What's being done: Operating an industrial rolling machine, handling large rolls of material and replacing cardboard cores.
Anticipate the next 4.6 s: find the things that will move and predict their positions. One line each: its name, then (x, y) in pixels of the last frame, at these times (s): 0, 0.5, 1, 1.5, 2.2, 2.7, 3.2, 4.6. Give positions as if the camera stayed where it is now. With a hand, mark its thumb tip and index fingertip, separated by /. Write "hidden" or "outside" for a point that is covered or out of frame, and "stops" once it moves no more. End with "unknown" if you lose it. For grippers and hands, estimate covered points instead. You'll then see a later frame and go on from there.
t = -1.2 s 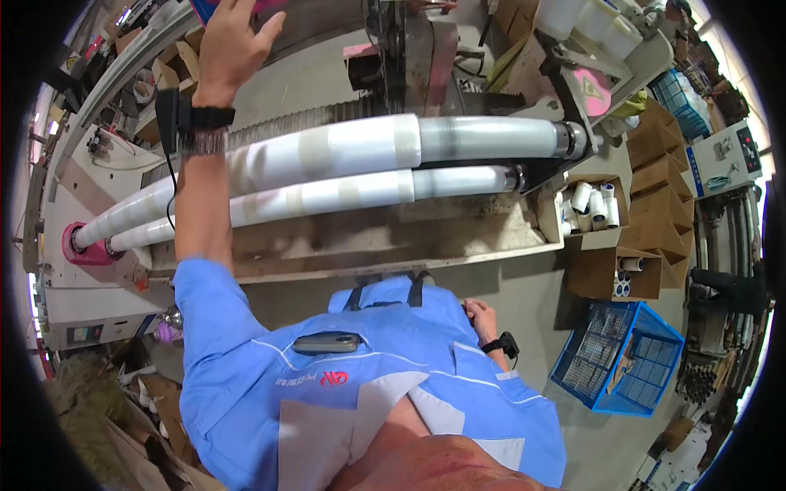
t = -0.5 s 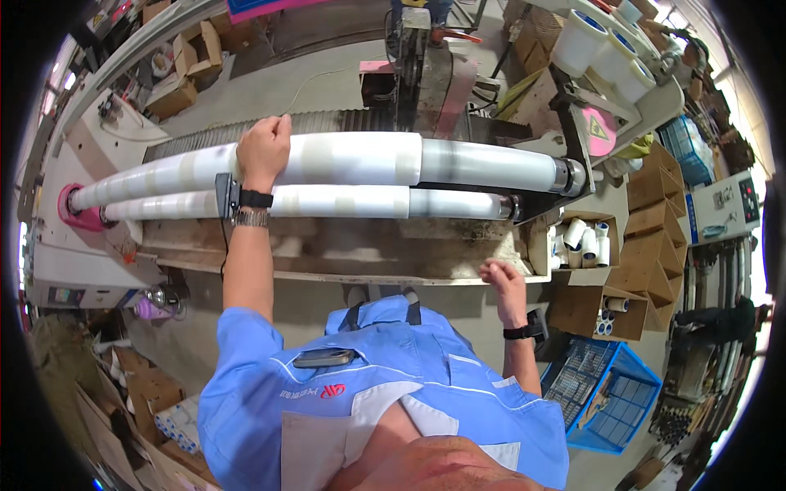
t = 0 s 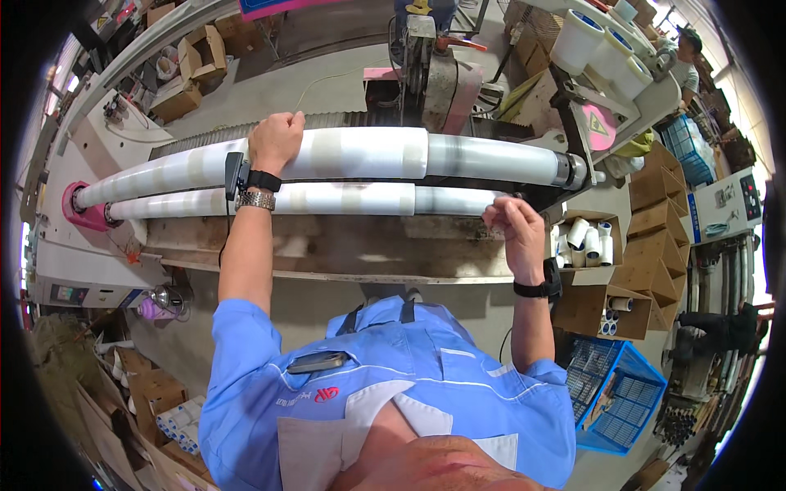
orange lever handle: (464, 43) (464, 43) (449, 39) (455, 43) (439, 50) (431, 51) stops
left hand: (300, 114)/(292, 129) (302, 118)/(296, 134) (302, 123)/(292, 141) (300, 127)/(292, 142) (287, 136)/(279, 150) (283, 136)/(275, 150) stops
right hand: (512, 204)/(498, 201) (500, 38)/(506, 49) (454, 49)/(461, 64) (455, 51)/(470, 64) (428, 12)/(427, 30) (441, 47)/(439, 56) (430, 55)/(421, 56) (425, 53)/(428, 60)

